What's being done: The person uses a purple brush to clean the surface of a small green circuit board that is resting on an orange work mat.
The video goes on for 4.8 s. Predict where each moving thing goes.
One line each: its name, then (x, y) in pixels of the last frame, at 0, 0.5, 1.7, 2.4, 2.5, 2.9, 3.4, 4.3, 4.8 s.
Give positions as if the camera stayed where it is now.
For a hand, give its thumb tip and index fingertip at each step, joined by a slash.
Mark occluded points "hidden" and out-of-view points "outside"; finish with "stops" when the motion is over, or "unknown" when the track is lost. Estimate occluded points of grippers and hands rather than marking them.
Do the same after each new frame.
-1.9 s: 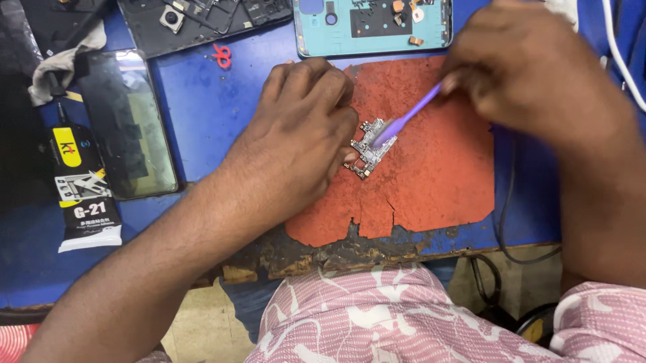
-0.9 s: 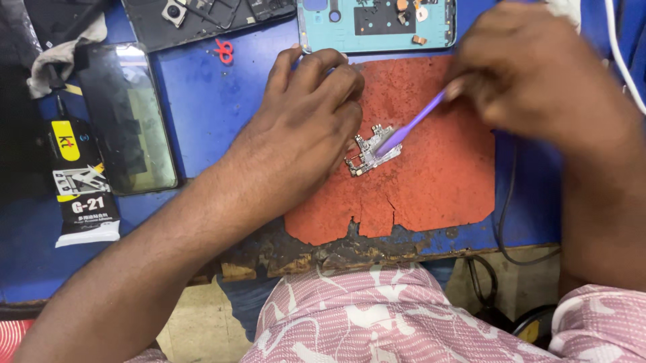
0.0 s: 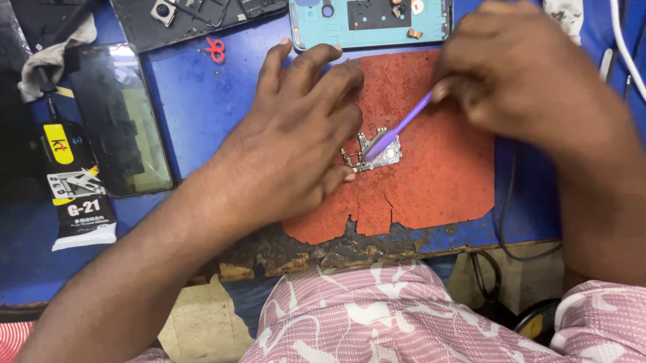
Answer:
purple toothbrush: (404, 122) (404, 120) (404, 123) (397, 137) (399, 138) (413, 121) (398, 143) (389, 149) (412, 117)
left hand: (344, 174)/(341, 128) (335, 164)/(351, 129) (339, 168)/(346, 140) stops
right hand: (441, 91)/(443, 81) (437, 95)/(439, 85) (437, 97)/(438, 89) (443, 93)/(442, 94) (442, 99)/(444, 101) (451, 92)/(443, 88) (444, 106)/(449, 99) (444, 109)/(438, 101) (447, 90)/(448, 81)

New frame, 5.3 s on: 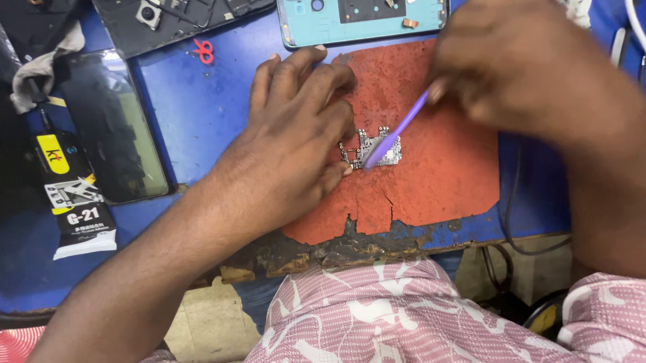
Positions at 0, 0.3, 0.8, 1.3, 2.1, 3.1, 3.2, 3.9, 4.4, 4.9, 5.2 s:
purple toothbrush: (403, 124) (406, 122) (396, 139) (422, 103) (402, 134) (417, 94) (396, 120) (400, 125) (405, 117) (422, 104) (425, 104)
left hand: (339, 171)/(339, 141) (334, 168)/(338, 137) (335, 171)/(339, 139) (334, 168)/(338, 137) (339, 170)/(339, 133) (339, 161)/(340, 123) stops
right hand: (443, 101)/(442, 88) (453, 94)/(446, 85) (450, 91)/(447, 82) (463, 67)/(458, 60) (441, 98)/(448, 90) (454, 63)/(459, 54) (442, 76)/(454, 64) (443, 83)/(453, 73) (448, 69)/(449, 60) (455, 75)/(461, 62) (456, 77)/(466, 61)

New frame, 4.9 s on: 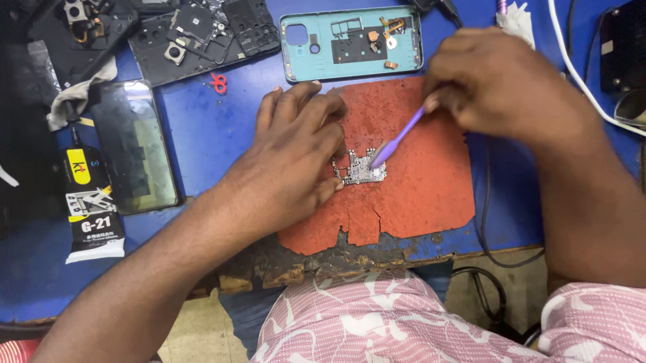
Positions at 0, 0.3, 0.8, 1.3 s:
purple toothbrush: (402, 134) (405, 135) (390, 163) (390, 145)
right hand: (427, 111)/(431, 100) (429, 113)/(435, 100) (427, 127)/(430, 116) (420, 114)/(419, 103)

